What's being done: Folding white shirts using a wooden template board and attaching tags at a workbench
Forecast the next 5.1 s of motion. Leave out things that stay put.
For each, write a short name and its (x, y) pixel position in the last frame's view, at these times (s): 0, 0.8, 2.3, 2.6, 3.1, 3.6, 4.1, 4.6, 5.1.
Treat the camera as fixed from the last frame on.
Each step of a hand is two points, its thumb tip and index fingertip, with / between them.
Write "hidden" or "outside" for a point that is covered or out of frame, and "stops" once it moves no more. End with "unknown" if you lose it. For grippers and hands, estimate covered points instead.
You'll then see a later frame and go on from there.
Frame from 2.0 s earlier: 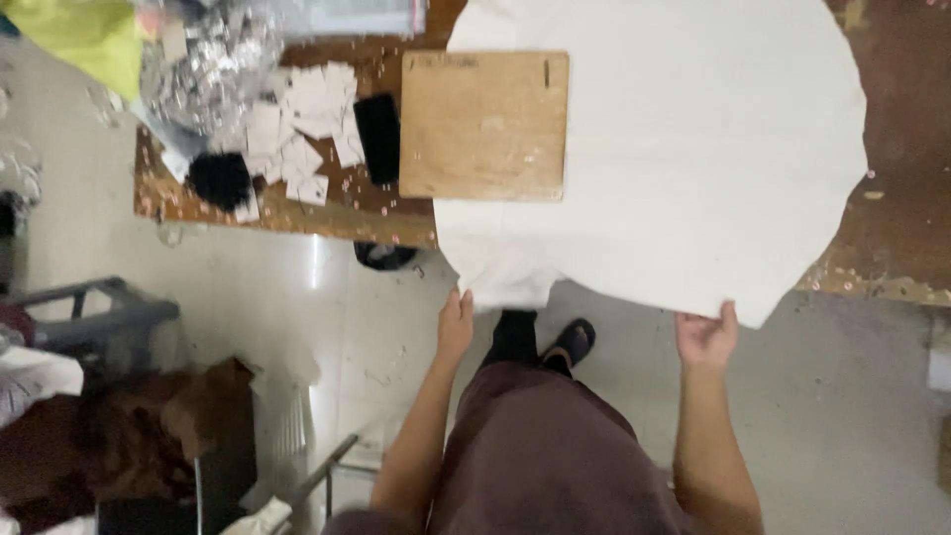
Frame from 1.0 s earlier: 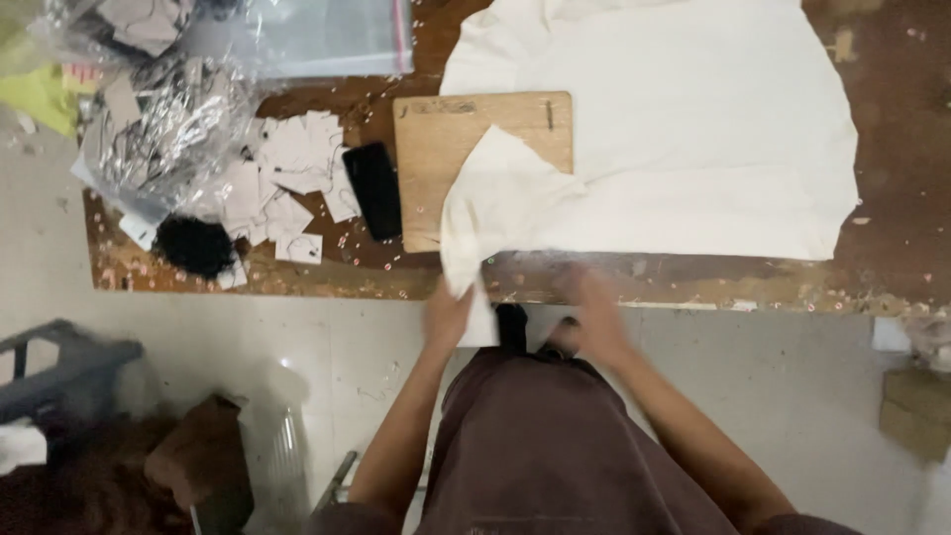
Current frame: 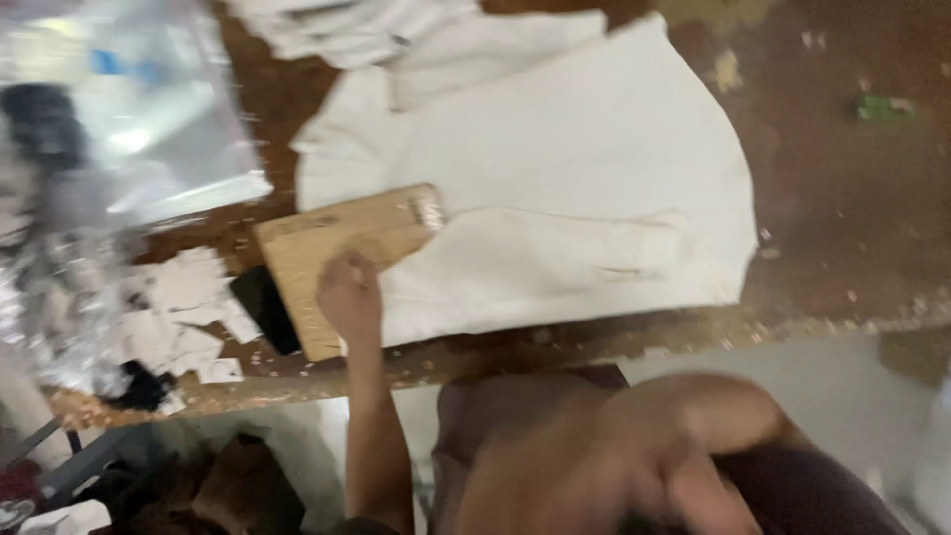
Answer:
white long-sleeved shirt: (557, 201) (524, 209) (474, 329) (508, 303) (527, 252) (529, 271) (519, 273) (487, 276) (422, 293)
left hand: (359, 261)/(353, 259) (326, 185)/(312, 207) (368, 395)/(403, 373) (362, 357)/(353, 328) (459, 299)/(443, 280) (732, 338)/(722, 296) (649, 342)/(635, 323) (651, 372)/(597, 351) (392, 371)/(396, 352)
right hand: (624, 295)/(578, 250) (642, 116)/(615, 91) (383, 458)/(376, 415) (369, 260)/(353, 217) (628, 225)/(646, 192) (718, 232)/(736, 182) (655, 213)/(637, 196) (644, 281)/(615, 275) (333, 329)/(354, 294)

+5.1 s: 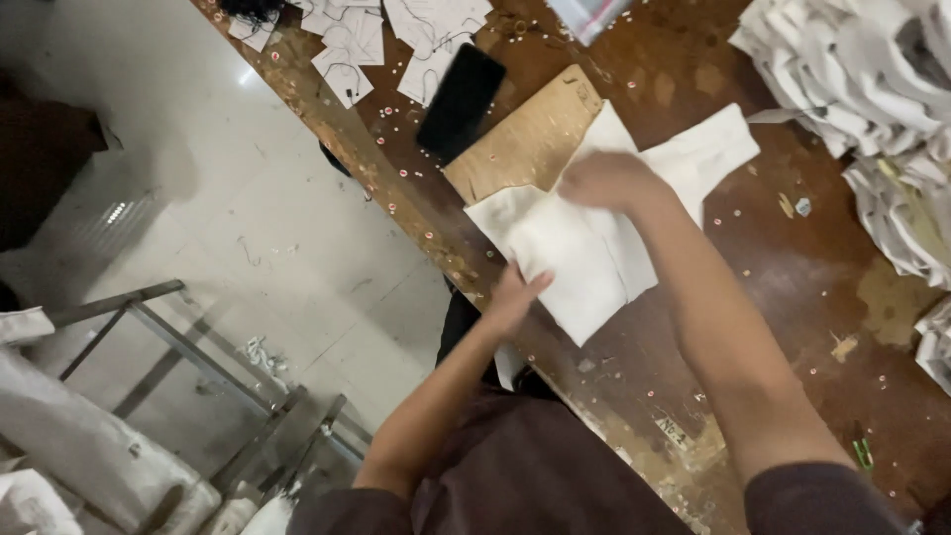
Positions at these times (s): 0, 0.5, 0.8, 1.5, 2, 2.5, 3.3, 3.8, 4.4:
white long-sleeved shirt: (587, 245) (581, 219) (624, 214) (583, 244) (592, 234) (563, 162) (599, 216) stops
wooden template board: (528, 141) (526, 128) (625, 289) (647, 301) (742, 361) (759, 330) stops
white paper tag with black string: hidden hidden hidden hidden hidden hidden (472, 39) (577, 306) (667, 396)
left hand: (567, 271)/(526, 257) (485, 200)/(467, 210) (522, 306)/(505, 308) (540, 333)/(522, 323) (532, 287)/(525, 291) (457, 81)/(443, 97) (478, 42)/(487, 31) (592, 319)/(602, 306) (532, 298)/(536, 284)
right hand: (552, 188)/(570, 186) (619, 174)/(641, 153) (676, 209)/(690, 180) (610, 332)/(608, 338) (784, 433)/(796, 449) (518, 157)/(561, 130) (567, 223)/(604, 192) (628, 329)/(611, 341) (688, 377)/(685, 374)

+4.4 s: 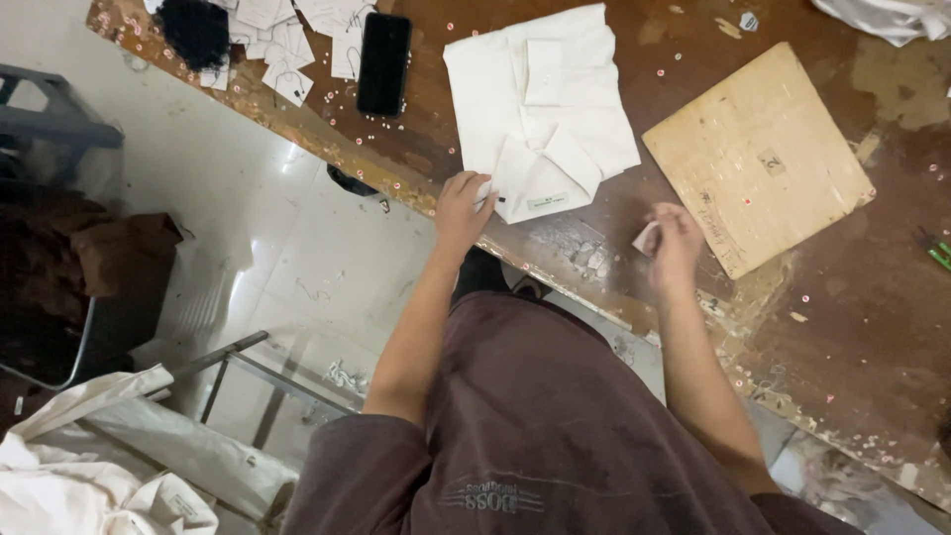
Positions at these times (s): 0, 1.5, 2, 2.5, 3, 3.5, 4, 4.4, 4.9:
white long-sleeved shirt: (542, 111) (537, 106) (538, 102) (538, 105) (538, 105) (538, 105) (538, 105) (541, 99) (526, 92)
white paper tag with black string: (646, 238) (616, 233) (600, 242) (594, 240) (576, 238) (555, 236) (558, 233) (559, 222) hidden
left hand: (494, 197)/(489, 180) (536, 196)/(532, 194) (535, 203)/(542, 201) (524, 156)/(525, 160) (533, 162)/(527, 132) (552, 206)/(564, 171) (561, 197)/(564, 173) (542, 177)/(539, 164) (503, 126)/(469, 142)
right hand: (660, 211)/(656, 209) (546, 216)/(541, 218) (544, 208)/(542, 209) (538, 246)/(539, 236) (561, 230)/(561, 227) (558, 209)/(560, 199) (564, 211)/(561, 205) (554, 233)/(590, 224) (575, 78)/(622, 78)

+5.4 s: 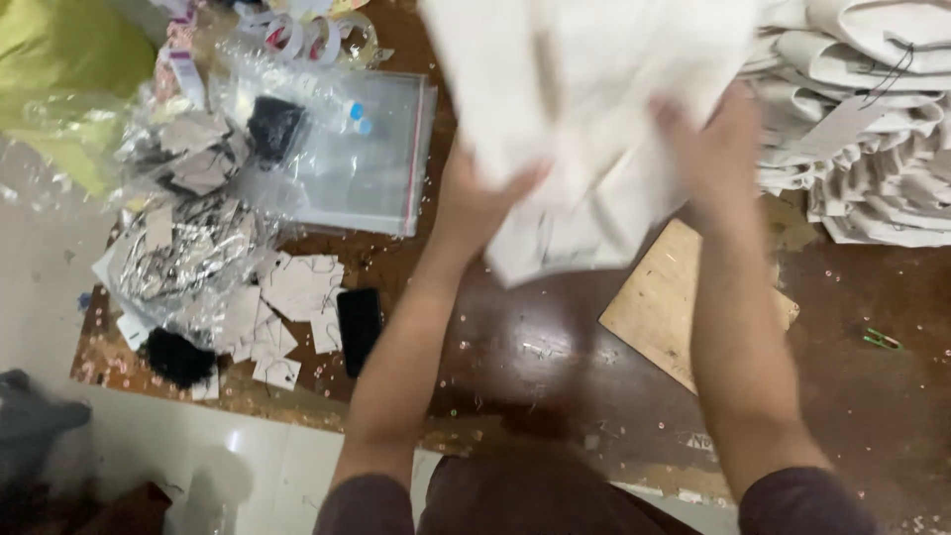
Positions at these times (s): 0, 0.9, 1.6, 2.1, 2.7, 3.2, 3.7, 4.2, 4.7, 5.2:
white long-sleeved shirt: (587, 104) (530, 98) hidden hidden hidden hidden hidden hidden hidden hidden
wooden template board: (676, 305) (676, 305) (676, 305) (676, 305) (676, 305) (676, 305) (676, 305) (676, 305) (676, 305) (770, 272)
white long-sleeved shirt: hidden hidden outside outside outside (575, 530) (663, 425) (614, 360) (611, 322) (613, 330)
left hand: (545, 166)/(509, 119) (479, 364)/(474, 332) outside outside outside outside (471, 457)/(467, 455) (533, 341)/(535, 322) (540, 250)/(540, 220) (651, 318)/(652, 287)
right hand: (664, 102)/(678, 76) (484, 376)/(467, 354) outside outside outside outside (646, 251)/(641, 240) (682, 355)/(711, 341) (720, 303)/(741, 286) (786, 288)/(788, 292)

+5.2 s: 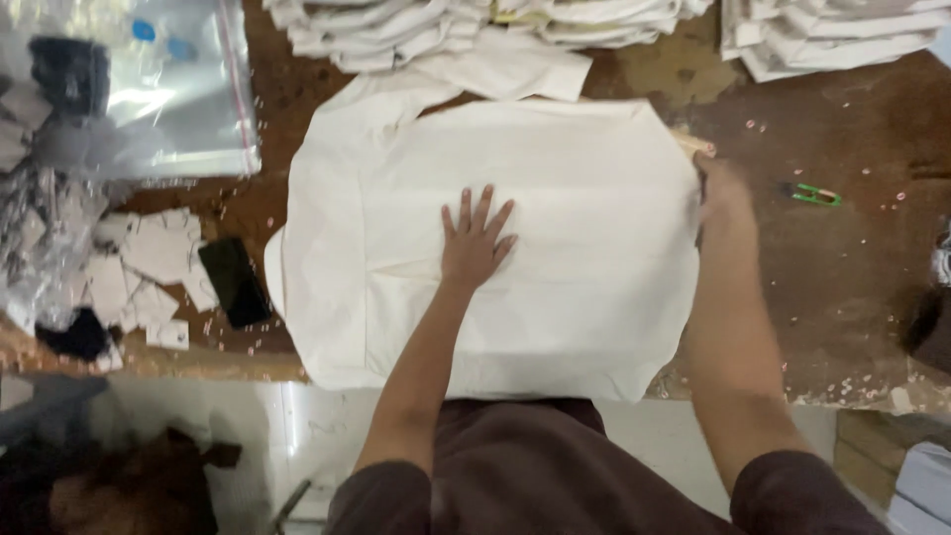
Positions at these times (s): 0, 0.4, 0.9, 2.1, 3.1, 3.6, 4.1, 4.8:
wooden template board: (692, 149) (825, 225) (383, 289) (286, 266) stops
white long-sleeved shirt: (490, 245) (490, 245) (490, 245) (481, 319) (450, 270) (482, 252) (498, 223) (478, 264)
left hand: (516, 237)/(513, 201) (480, 255)/(478, 227) (230, 366)/(237, 346) (294, 444)/(268, 413) (307, 384)/(324, 362) (336, 326)/(334, 304) (332, 158)/(310, 142) (312, 276)/(305, 266)
right hand: (698, 169)/(701, 173) (795, 230)/(825, 203) (477, 236)/(493, 230) (577, 428)/(581, 404) (346, 382)/(346, 347) (557, 323)/(590, 283) (584, 141)/(600, 110) (591, 280)/(596, 264)

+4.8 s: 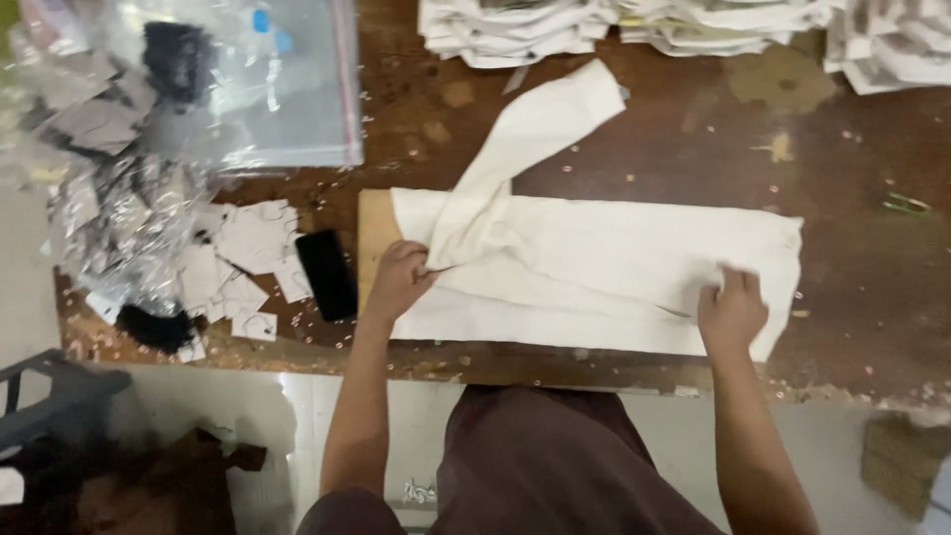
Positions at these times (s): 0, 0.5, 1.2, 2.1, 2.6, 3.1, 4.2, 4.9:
wooden template board: (377, 238) (377, 238) (377, 238) (377, 238) (377, 238) (377, 238) (377, 238) (540, 330)
white long-sleeved shirt: (587, 267) (591, 264) (593, 281) (565, 264) (562, 270) (542, 272) (483, 277) (467, 263)
left hand: (437, 274)/(428, 264) (432, 277)/(428, 271) (447, 308)/(442, 281) (720, 342)/(725, 315) (769, 401)/(761, 352) (679, 359)/(664, 345) (394, 349)/(400, 343) (426, 411)/(428, 408)
right hand: (709, 285)/(715, 269) (605, 160)/(601, 132) (481, 213)/(487, 175) (788, 295)/(801, 264) (770, 285)/(784, 251) (707, 271)/(690, 264) (374, 266)/(371, 261) (482, 244)/(479, 233)

